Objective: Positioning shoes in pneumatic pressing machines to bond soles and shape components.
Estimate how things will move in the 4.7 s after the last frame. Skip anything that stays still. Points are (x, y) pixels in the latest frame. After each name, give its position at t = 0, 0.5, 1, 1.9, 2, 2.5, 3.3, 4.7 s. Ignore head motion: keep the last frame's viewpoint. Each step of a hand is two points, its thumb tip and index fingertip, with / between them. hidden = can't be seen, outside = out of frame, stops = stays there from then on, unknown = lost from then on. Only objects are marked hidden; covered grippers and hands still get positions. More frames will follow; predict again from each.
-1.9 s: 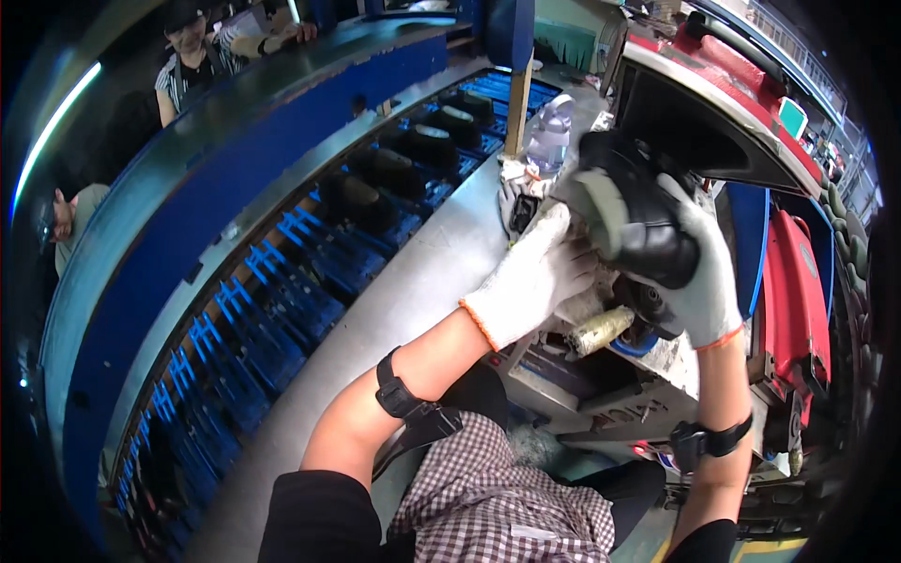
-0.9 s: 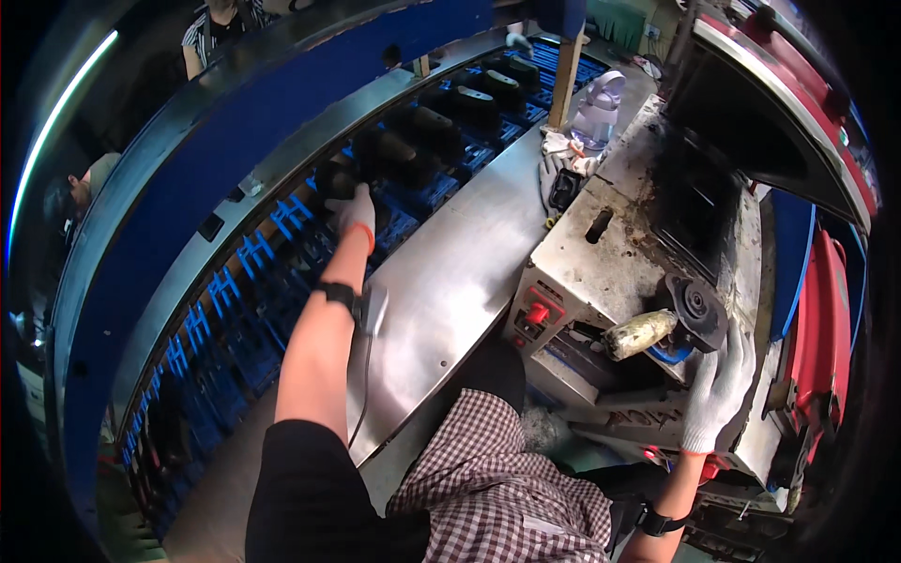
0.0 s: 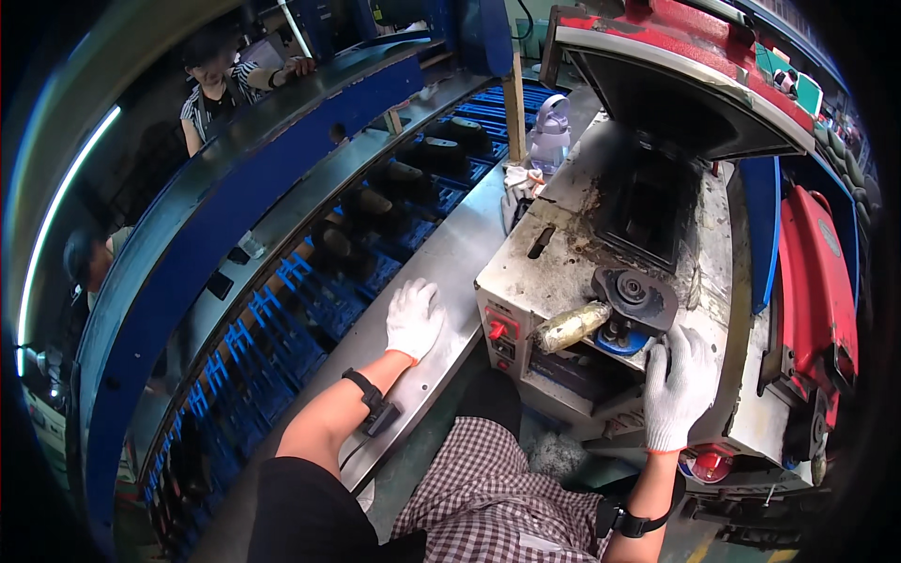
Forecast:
black shoe on a last: hidden (240, 342) (241, 342) (292, 318) (308, 308) (595, 231) (665, 171) hidden
red press lid: (683, 77) (683, 77) (683, 77) (683, 77) (683, 77) (681, 93) (678, 118) (660, 191)
left hand: (438, 309)/(432, 286) (436, 310)/(429, 280) (233, 320)/(238, 356) (267, 354)/(305, 322) (282, 344)/(328, 302) (547, 216)/(591, 222) (731, 27)/outside (690, 269)/(662, 266)
right hand: (663, 346)/(676, 321) (670, 344)/(677, 326) (679, 346)/(685, 329) (691, 333)/(690, 298) (658, 329)/(651, 281) (648, 194)/(617, 207) (628, 183)/(654, 170) (717, 377)/(669, 352)

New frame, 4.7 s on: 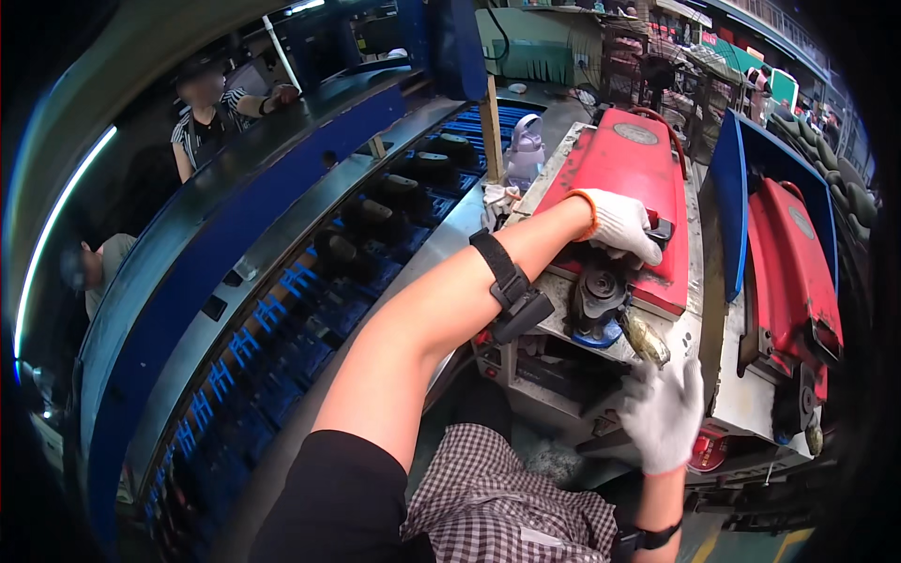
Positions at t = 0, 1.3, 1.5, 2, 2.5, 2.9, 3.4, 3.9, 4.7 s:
black shoe on a last: hidden hidden hidden hidden hidden (793, 293) (730, 387) (492, 355) (314, 269)
red press lid: (788, 274) (788, 274) (788, 274) (788, 274) (840, 255) hidden (773, 185) stops
left hand: (657, 264)/(631, 265) (676, 244)/(635, 250) (664, 207)/(645, 210) (765, 374)/(785, 331) (830, 299)/(842, 253) (859, 209)/(849, 165) (671, 238)/(681, 221) (425, 334)/(482, 314) (331, 261)/(304, 280)
right hand: (692, 360)/(644, 342) (829, 397)/(825, 397) (826, 397)/(824, 394) (803, 431)/(809, 422) (781, 338)/(798, 312) (799, 282)/(803, 277) (771, 458)/(750, 388) (583, 413)/(555, 359) (724, 365)/(728, 326)

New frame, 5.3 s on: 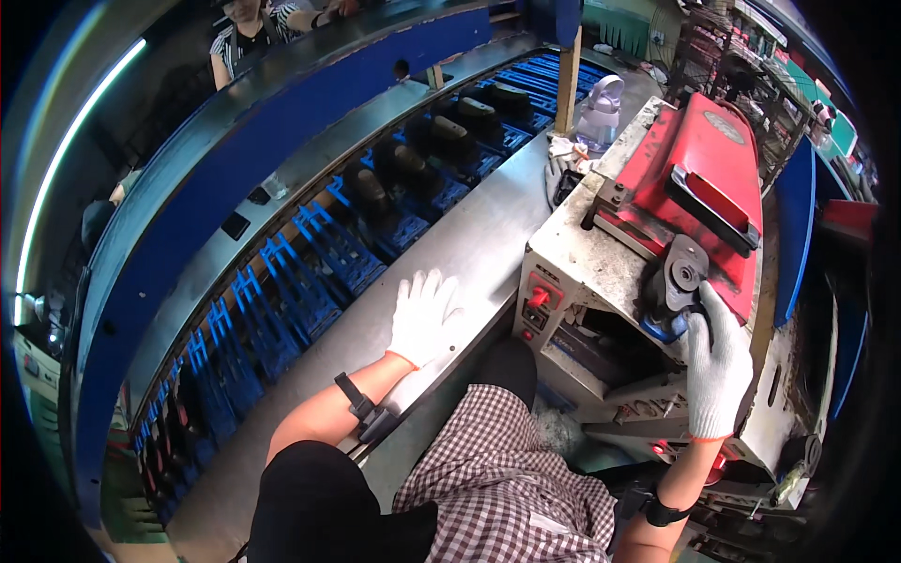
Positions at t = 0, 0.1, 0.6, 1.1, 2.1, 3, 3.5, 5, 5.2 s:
black shoe on a last: hidden hidden hidden hidden hidden hidden hidden (348, 300) (516, 265)
left hand: (458, 314)/(451, 281) (458, 314)/(451, 281) (456, 312)/(449, 281) (452, 313)/(446, 281) (410, 275)/(389, 253) (409, 274)/(393, 257) (410, 274)/(392, 255) (308, 327)/(355, 306) (455, 366)/(524, 280)
right hand: (699, 322)/(710, 290) (698, 321)/(710, 289) (696, 317)/(708, 289) (695, 316)/(708, 288) (688, 313)/(702, 288) (693, 313)/(706, 287) (697, 312)/(707, 286) (697, 326)/(713, 289) (629, 409)/(682, 321)

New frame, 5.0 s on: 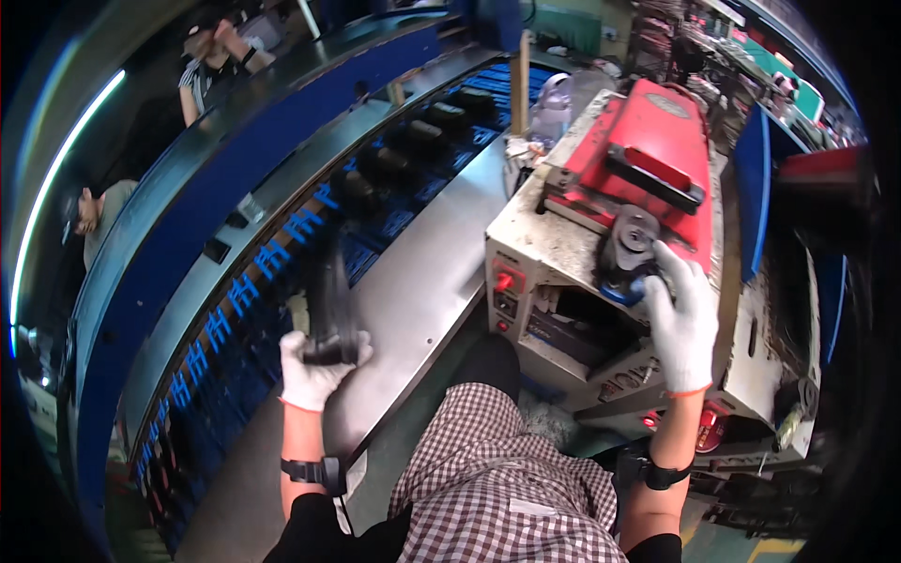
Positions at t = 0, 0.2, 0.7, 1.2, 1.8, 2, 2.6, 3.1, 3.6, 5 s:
black shoe on a last: (327, 303) (465, 241) (816, 328) (809, 292) (815, 293) hidden hidden hidden hidden hidden
red press lid: (824, 183) (824, 183) (824, 183) hidden (870, 253) (837, 292) (813, 280) (804, 273) stops
left hand: (292, 330)/(334, 309) (419, 334)/(480, 260) (753, 363)/(754, 324) unknown
right hand: (656, 286)/(665, 249) (594, 364)/(631, 275) (832, 360)/(813, 311) (791, 296)/(803, 261) (800, 355)/(811, 320) (755, 426)/(767, 403) (826, 429)/(838, 411) (646, 280)/(653, 239) stops

